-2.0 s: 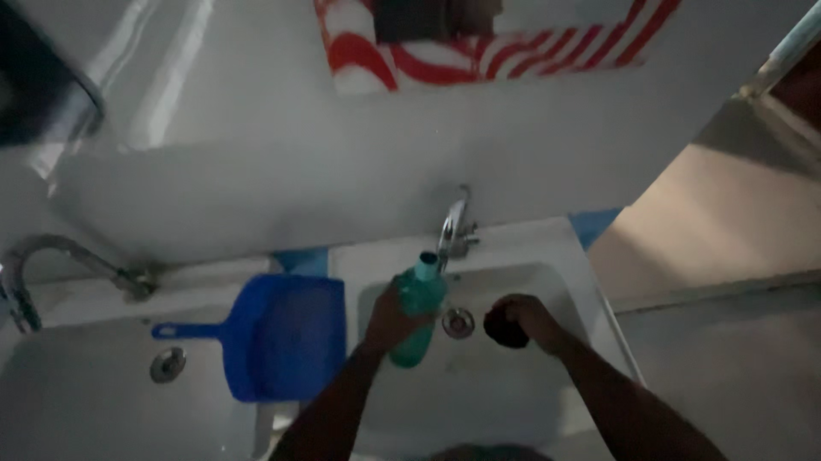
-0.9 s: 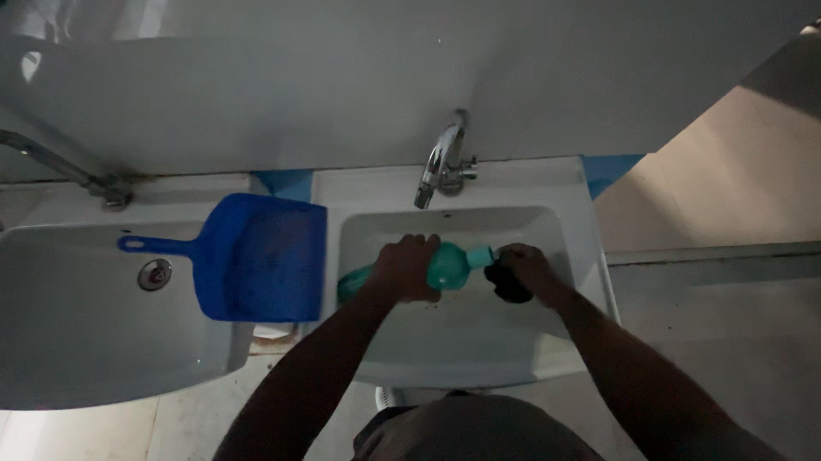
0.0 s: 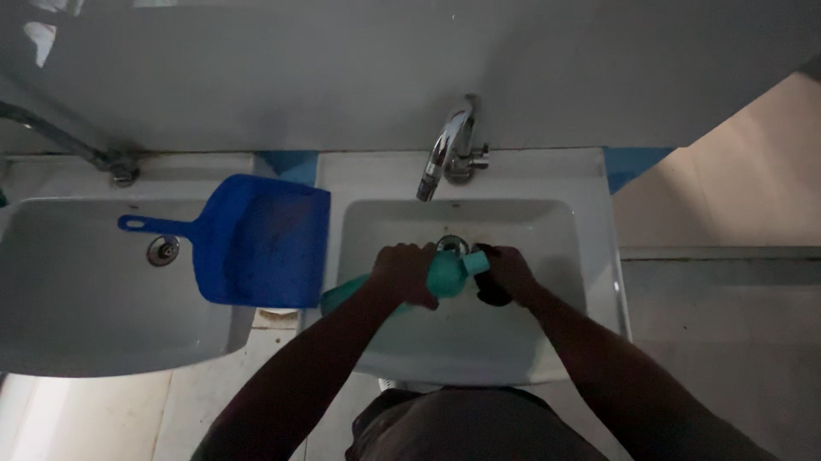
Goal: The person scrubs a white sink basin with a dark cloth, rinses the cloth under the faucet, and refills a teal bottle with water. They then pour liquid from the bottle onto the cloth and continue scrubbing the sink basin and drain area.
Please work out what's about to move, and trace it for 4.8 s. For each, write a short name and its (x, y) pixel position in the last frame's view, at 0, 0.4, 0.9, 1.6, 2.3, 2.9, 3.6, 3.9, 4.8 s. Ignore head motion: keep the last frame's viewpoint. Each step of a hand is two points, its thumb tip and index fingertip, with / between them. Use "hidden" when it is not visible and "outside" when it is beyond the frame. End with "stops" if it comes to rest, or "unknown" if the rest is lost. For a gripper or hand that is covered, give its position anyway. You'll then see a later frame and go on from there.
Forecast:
teal plastic bottle: (408, 283) (407, 289) (407, 288) (406, 287) (408, 291) (410, 278) (409, 271) (412, 269) (407, 264)
dark cloth: (493, 280) (486, 274) (487, 280) (483, 292) (484, 291) (494, 268) (497, 261) (494, 267) (493, 269)
left hand: (431, 310)/(428, 255) (435, 317)/(427, 262) (434, 319)/(427, 265) (434, 315)/(428, 260) (433, 319)/(432, 265) (432, 304)/(426, 249) (419, 298)/(407, 249) (425, 295)/(411, 246) (421, 289)/(407, 244)
right hand: (478, 262)/(480, 269) (476, 259)/(469, 252) (478, 245)/(473, 252) (484, 277)/(483, 269) (491, 258)/(480, 260) (490, 242)/(488, 249) (504, 232)/(498, 236) (500, 234)/(490, 242) (497, 239)/(491, 246)

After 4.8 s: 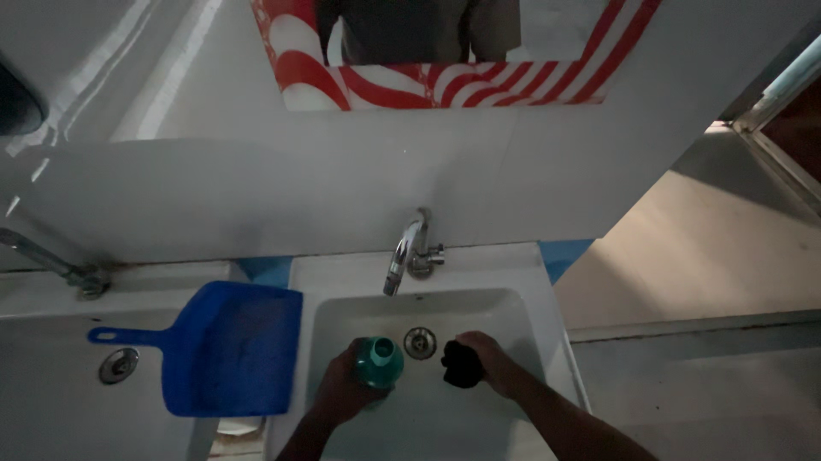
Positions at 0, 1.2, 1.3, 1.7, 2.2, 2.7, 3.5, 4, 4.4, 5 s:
teal plastic bottle: (377, 364) (384, 373) (382, 373) (378, 372) (378, 371) (376, 370) (372, 368) (367, 371) (362, 370) (353, 376)
dark cloth: (462, 364) (472, 361) (472, 361) (472, 361) (469, 373) (467, 374) (465, 387) (453, 382) stops
left hand: (391, 389)/(377, 344) (406, 403)/(416, 341) (405, 403)/(413, 338) (404, 400)/(410, 339) (405, 400)/(413, 338) (403, 399)/(408, 338) (400, 394)/(407, 338) (396, 394)/(410, 340) (389, 396)/(397, 335) (378, 400)/(390, 343)
right hand: (462, 334)/(458, 341) (461, 324)/(458, 335) (460, 329)/(459, 341) (463, 345)/(462, 346) (455, 353)/(453, 359) (453, 352)/(451, 360) (448, 362)/(445, 367) (448, 360)/(445, 358) (453, 367)/(453, 353) (450, 376)/(453, 367)

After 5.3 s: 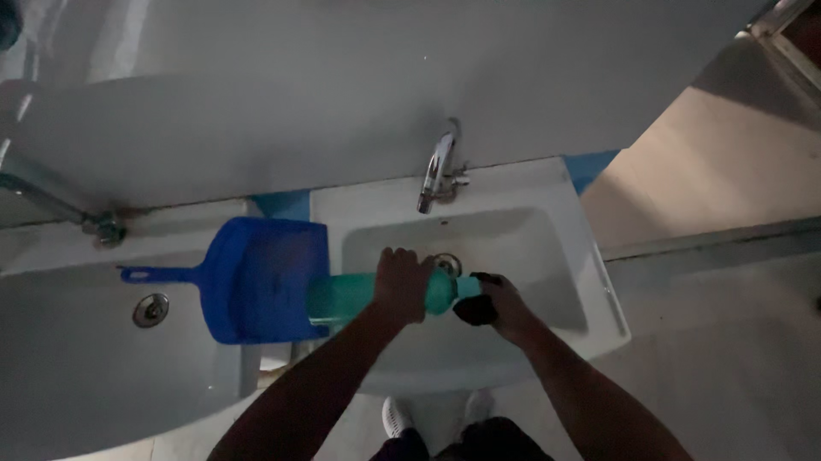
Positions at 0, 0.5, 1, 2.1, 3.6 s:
teal plastic bottle: (390, 295) (409, 299) (438, 301) (375, 348) (395, 334)
dark cloth: (476, 305) (496, 290) (494, 310) (513, 298) (492, 283)
left hand: (417, 318)/(425, 261) (438, 325)/(424, 268) (461, 326)/(428, 272) (411, 371)/(414, 323) (433, 349)/(404, 299)
right hand: (469, 289)/(463, 288) (484, 278)/(485, 266) (490, 302)/(481, 278) (500, 294)/(496, 275) (493, 285)/(492, 285)

